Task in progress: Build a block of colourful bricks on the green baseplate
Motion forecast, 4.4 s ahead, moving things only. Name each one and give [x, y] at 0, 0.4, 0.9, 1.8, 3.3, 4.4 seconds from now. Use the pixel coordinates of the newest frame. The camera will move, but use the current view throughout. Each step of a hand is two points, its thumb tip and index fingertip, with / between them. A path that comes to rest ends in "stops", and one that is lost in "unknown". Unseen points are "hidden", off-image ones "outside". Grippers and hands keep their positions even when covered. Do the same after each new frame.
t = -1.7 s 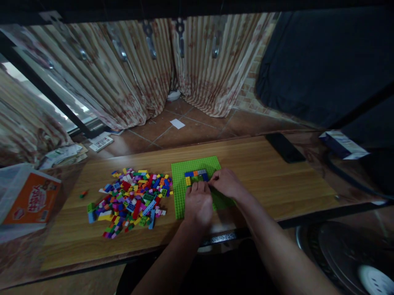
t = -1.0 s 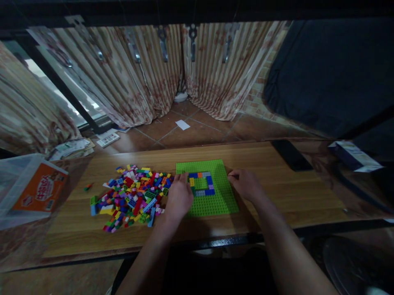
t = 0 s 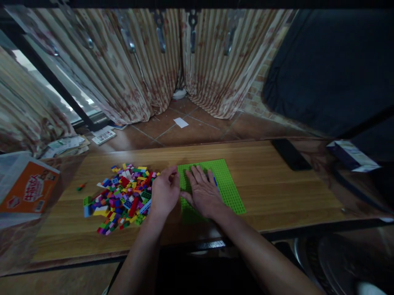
left hand: [178, 174]/[180, 168] [183, 176]/[185, 171] [193, 182]/[194, 175] [195, 184]/[194, 175] [190, 185]/[192, 169] [173, 171]/[173, 162]
right hand: [182, 191]/[187, 172] [195, 177]/[196, 163] [220, 171]/[216, 168] [218, 188]/[212, 172] [219, 183]/[212, 173] [218, 171]/[214, 166]

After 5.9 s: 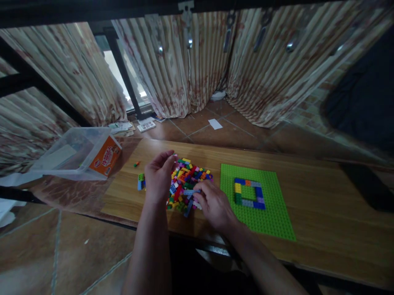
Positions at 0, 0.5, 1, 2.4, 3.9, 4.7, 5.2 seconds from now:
long light blue brick: [191, 193] [223, 184] [211, 188] [208, 194] stops
long red brick: hidden hidden hidden [209, 168] [231, 177] [247, 184] [249, 185]
left hand: [178, 157]/[176, 153] [219, 175]/[220, 172] [165, 164]/[168, 162] [205, 172]/[207, 171] [230, 173]/[228, 180] [236, 183]/[239, 180] [238, 187]/[241, 184]
right hand: [195, 194]/[194, 194] [229, 188]/[226, 186] [213, 191]/[213, 191] [223, 181]/[219, 182] [233, 180]/[227, 175] [250, 185]/[248, 185] [251, 184]/[250, 186]

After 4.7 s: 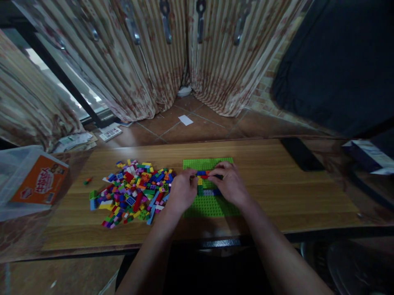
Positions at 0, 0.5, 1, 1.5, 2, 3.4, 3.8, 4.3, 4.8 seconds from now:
long light blue brick: [166, 198] [166, 198] [166, 198] [166, 198] [166, 198] [168, 197] [170, 200] [213, 183] [214, 185]
long red brick: [204, 177] [207, 177] [209, 177] [209, 177] [213, 175] stops
left hand: [196, 178]/[199, 174] [198, 181]/[202, 178] [203, 186]/[205, 175] [200, 189]/[204, 175] [197, 180]/[200, 171] [147, 168]/[151, 163] [149, 168]/[152, 163] [195, 181]/[201, 178] [207, 186]/[212, 187]
right hand: [210, 176]/[208, 177] [211, 175]/[210, 177] [211, 176]/[212, 175] [210, 175]/[213, 175] [225, 160]/[224, 163] [174, 201]/[169, 200] [170, 202]/[168, 203] [218, 183]/[212, 184] [220, 184]/[214, 189]

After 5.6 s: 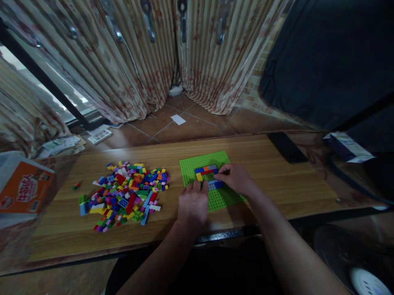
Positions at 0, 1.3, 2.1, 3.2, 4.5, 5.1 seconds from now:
left hand: [204, 192]/[206, 183] [196, 193]/[201, 183] [179, 177]/[184, 170] [187, 181]/[193, 176] [183, 178]/[192, 170] [171, 175]/[178, 170]
right hand: [216, 176]/[218, 176] [220, 166]/[222, 174] [206, 190]/[200, 168] [201, 185]/[201, 164] [194, 192]/[187, 175] [188, 193]/[188, 174]

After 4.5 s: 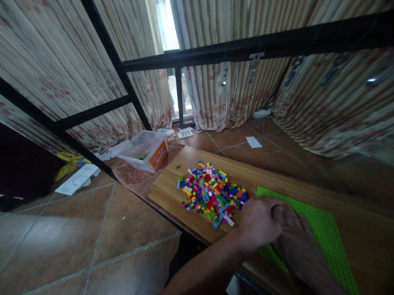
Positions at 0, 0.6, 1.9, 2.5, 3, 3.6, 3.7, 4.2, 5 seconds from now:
long white brick: hidden hidden hidden [202, 167] [239, 178] [300, 219] [300, 219] [297, 221] [300, 224]
left hand: [279, 209]/[292, 207] [264, 198]/[272, 197] [209, 174]/[207, 175] [204, 167]/[200, 166] [237, 182]/[235, 181] [289, 217]/[297, 216] [292, 219]/[300, 218] [281, 216]/[292, 210] [283, 214]/[282, 203]
right hand: [273, 229]/[271, 206] [265, 225]/[271, 205] [266, 222]/[271, 207] [266, 222]/[272, 207] [296, 210]/[288, 200] [317, 219]/[306, 214] [311, 223]/[300, 216] [308, 227]/[301, 228] [313, 226]/[307, 225]

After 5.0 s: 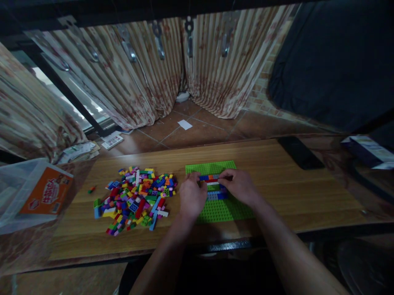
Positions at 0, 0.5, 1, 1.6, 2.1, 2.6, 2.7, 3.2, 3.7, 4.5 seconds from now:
long dark green brick: hidden hidden hidden hidden hidden hidden hidden hidden [148, 203] [159, 185]
left hand: [202, 183]/[201, 174] [202, 182]/[201, 174] [202, 181]/[202, 176] [202, 182]/[203, 176] [197, 178]/[200, 174] [195, 179]/[198, 174] [189, 179]/[194, 174] [137, 173]/[139, 169] [123, 174]/[125, 171] [156, 177]/[158, 173]
right hand: [220, 179]/[218, 181] [220, 180]/[218, 182] [219, 179]/[218, 181] [218, 178]/[218, 182] [217, 178]/[218, 179] [211, 181]/[213, 183] [208, 182]/[209, 184] [178, 197]/[178, 200] [146, 207]/[146, 201] [156, 190]/[160, 187]

